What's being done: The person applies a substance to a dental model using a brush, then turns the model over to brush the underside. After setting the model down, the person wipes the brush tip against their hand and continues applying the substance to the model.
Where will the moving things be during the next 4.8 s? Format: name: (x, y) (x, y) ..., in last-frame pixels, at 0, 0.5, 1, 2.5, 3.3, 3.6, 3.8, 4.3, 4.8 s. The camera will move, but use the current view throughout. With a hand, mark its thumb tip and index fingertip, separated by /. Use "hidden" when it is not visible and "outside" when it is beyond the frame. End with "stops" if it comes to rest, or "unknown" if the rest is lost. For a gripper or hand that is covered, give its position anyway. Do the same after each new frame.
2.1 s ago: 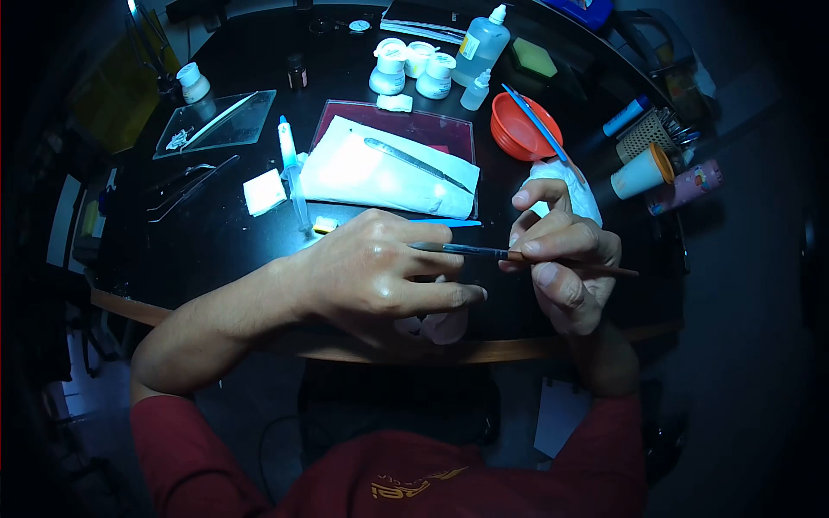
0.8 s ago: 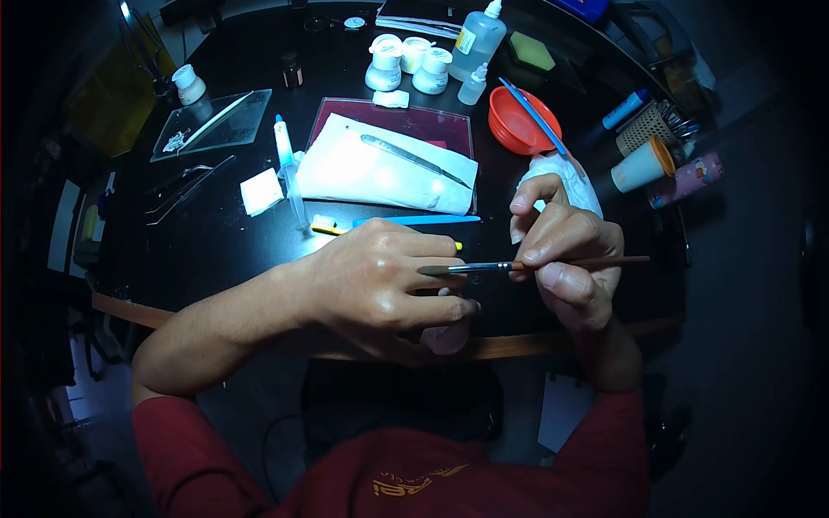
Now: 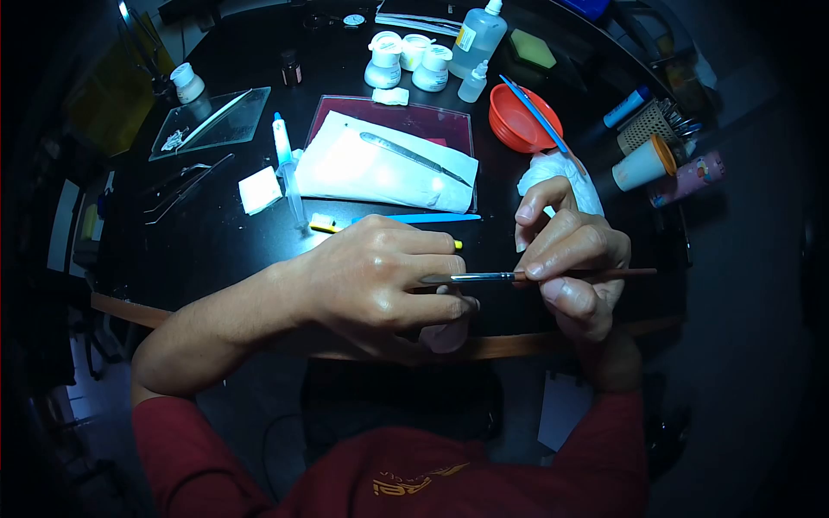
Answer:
thin brush with brown handle: (536, 276) (557, 260) (553, 257) (545, 243) (520, 235) (543, 222) (527, 231) (527, 238) (539, 242)
pinkish dental model: (443, 332) (442, 333) (442, 335) (442, 336) (444, 343) stops
left hand: (428, 333)/(453, 303) (428, 335)/(459, 306) (428, 335)/(460, 306) (438, 332)/(458, 308) (435, 339)/(460, 315) (441, 339)/(464, 319) stops
right hand: (551, 286)/(536, 272) (569, 271)/(554, 252) (570, 268)/(551, 252) (558, 245)/(537, 233) (541, 236)/(507, 225) (565, 217)/(535, 213) (546, 225)/(516, 222) (545, 235)/(513, 231) (561, 238)/(534, 232)

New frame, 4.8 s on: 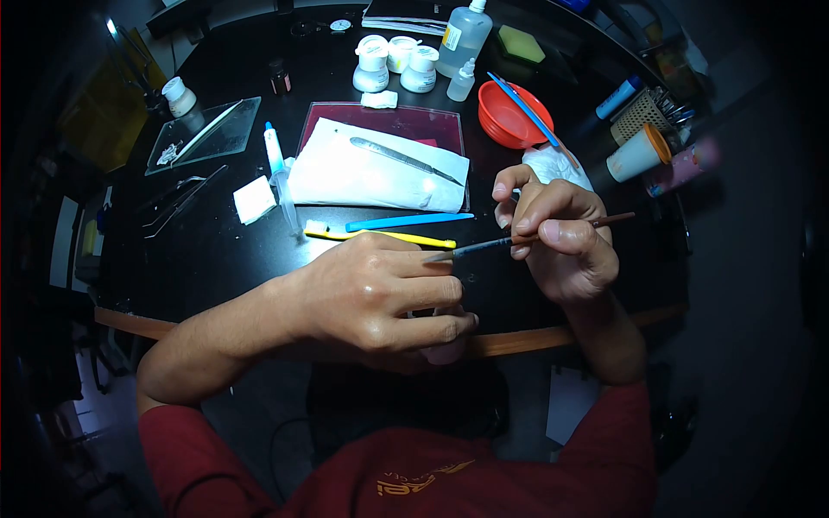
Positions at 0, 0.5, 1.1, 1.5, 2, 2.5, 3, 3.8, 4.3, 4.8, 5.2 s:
thin brush with brown handle: (528, 238) (528, 243) (539, 231) (526, 240) (529, 240) (543, 241) (548, 239) (516, 268) (502, 261) (502, 269) (520, 272)
left hand: (441, 344)/(462, 320) (429, 344)/(455, 320) (432, 342)/(452, 320) (433, 344)/(455, 321) (434, 344)/(457, 320) (434, 340)/(457, 318) (433, 342)/(455, 320) (433, 348)/(451, 326) (439, 350)/(455, 328) (436, 349)/(452, 328) (438, 346)/(446, 326)
right hand: (551, 233)/(523, 228) (548, 240)/(519, 235) (554, 228)/(527, 225) (541, 235)/(517, 238) (554, 237)/(523, 236) (566, 241)/(537, 239) (568, 236)/(538, 232) (525, 276)/(508, 269) (513, 271)/(498, 261) (511, 277)/(500, 268) (533, 279)/(516, 274)

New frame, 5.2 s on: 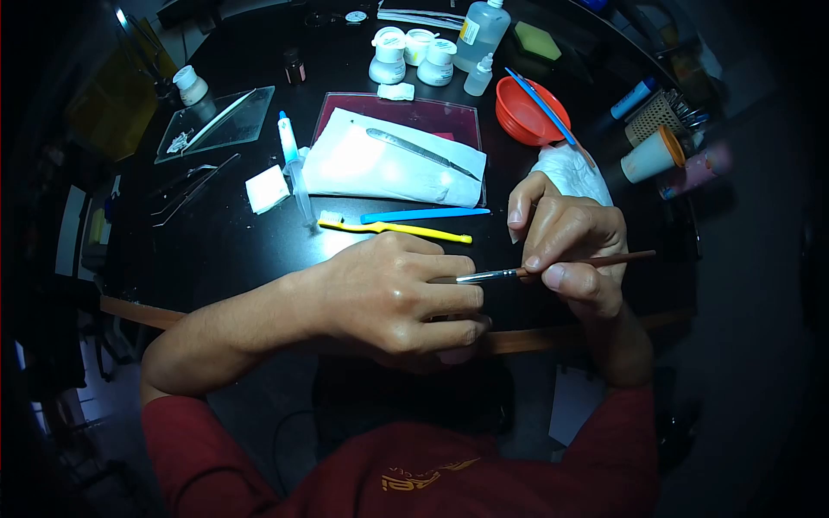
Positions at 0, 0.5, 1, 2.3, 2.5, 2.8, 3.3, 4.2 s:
thin brush with brown handle: (539, 269) (569, 255) (519, 262) (560, 249) (539, 240) (510, 252) (514, 256) (547, 252)
left hand: (452, 342)/(462, 322) (447, 341)/(463, 322) (451, 344)/(465, 325) (449, 336)/(466, 316) (446, 337)/(469, 317) (448, 333)/(463, 314) (449, 322)/(463, 308) (448, 333)/(469, 307)
right hand: (551, 277)/(535, 272) (583, 266)/(569, 255) (522, 281)/(526, 262) (583, 217)/(570, 255) (565, 238)/(549, 238) (521, 292)/(525, 259) (527, 269)/(522, 251) (576, 224)/(567, 262)

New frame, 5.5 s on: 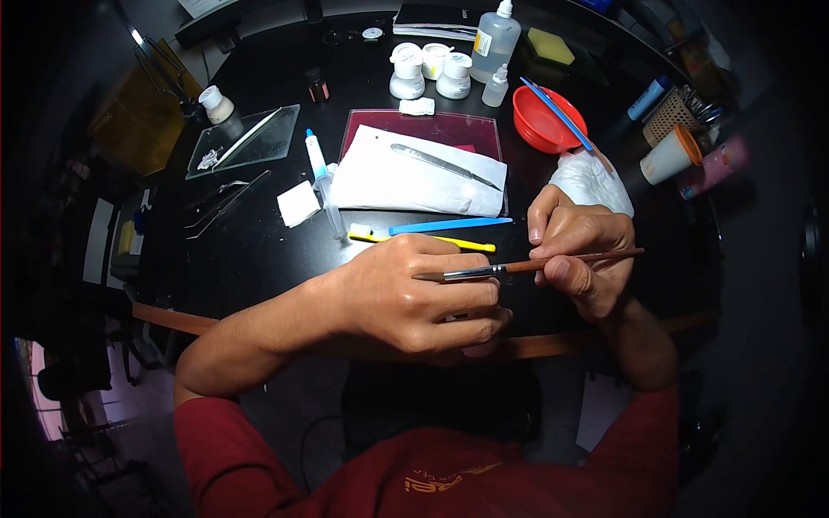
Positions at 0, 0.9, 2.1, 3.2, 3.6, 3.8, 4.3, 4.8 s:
thin brush with brown handle: (528, 265) (557, 261) (542, 266) (516, 265) (525, 263) (530, 262) (527, 257) (515, 258)
pinkish dental model: (479, 347) (479, 347) (480, 346) (501, 348) (502, 343) stops
left hand: (472, 336)/(491, 316) (478, 334)/(491, 312) (481, 328)/(488, 311) (483, 335)/(489, 339) (484, 342)/(489, 328) stops
right hand: (539, 276)/(537, 264) (582, 234)/(577, 272) (557, 255)/(563, 275) (535, 292)/(527, 258) (542, 267)/(535, 261) (550, 254)/(547, 269) (563, 274)/(544, 247) (538, 270)/(528, 250)

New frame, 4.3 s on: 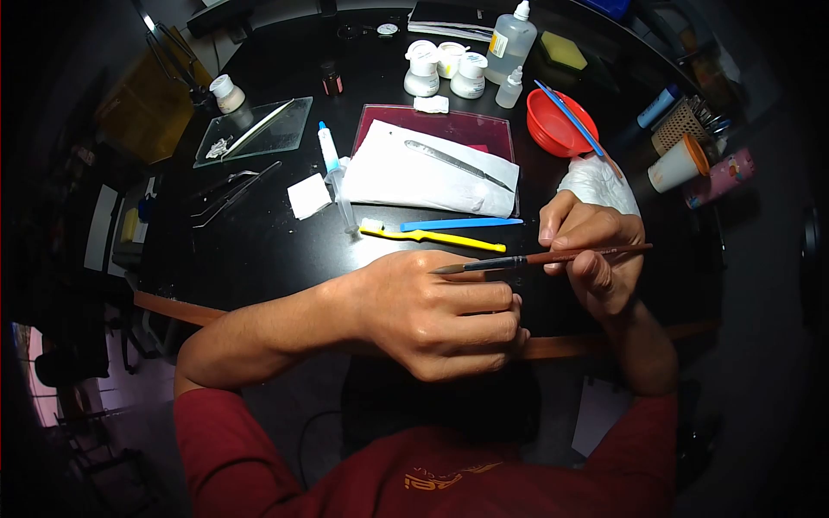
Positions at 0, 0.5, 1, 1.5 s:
right hand: (577, 276)/(559, 249) (552, 271)/(543, 251) (577, 244)/(571, 262) (561, 282)/(546, 249)

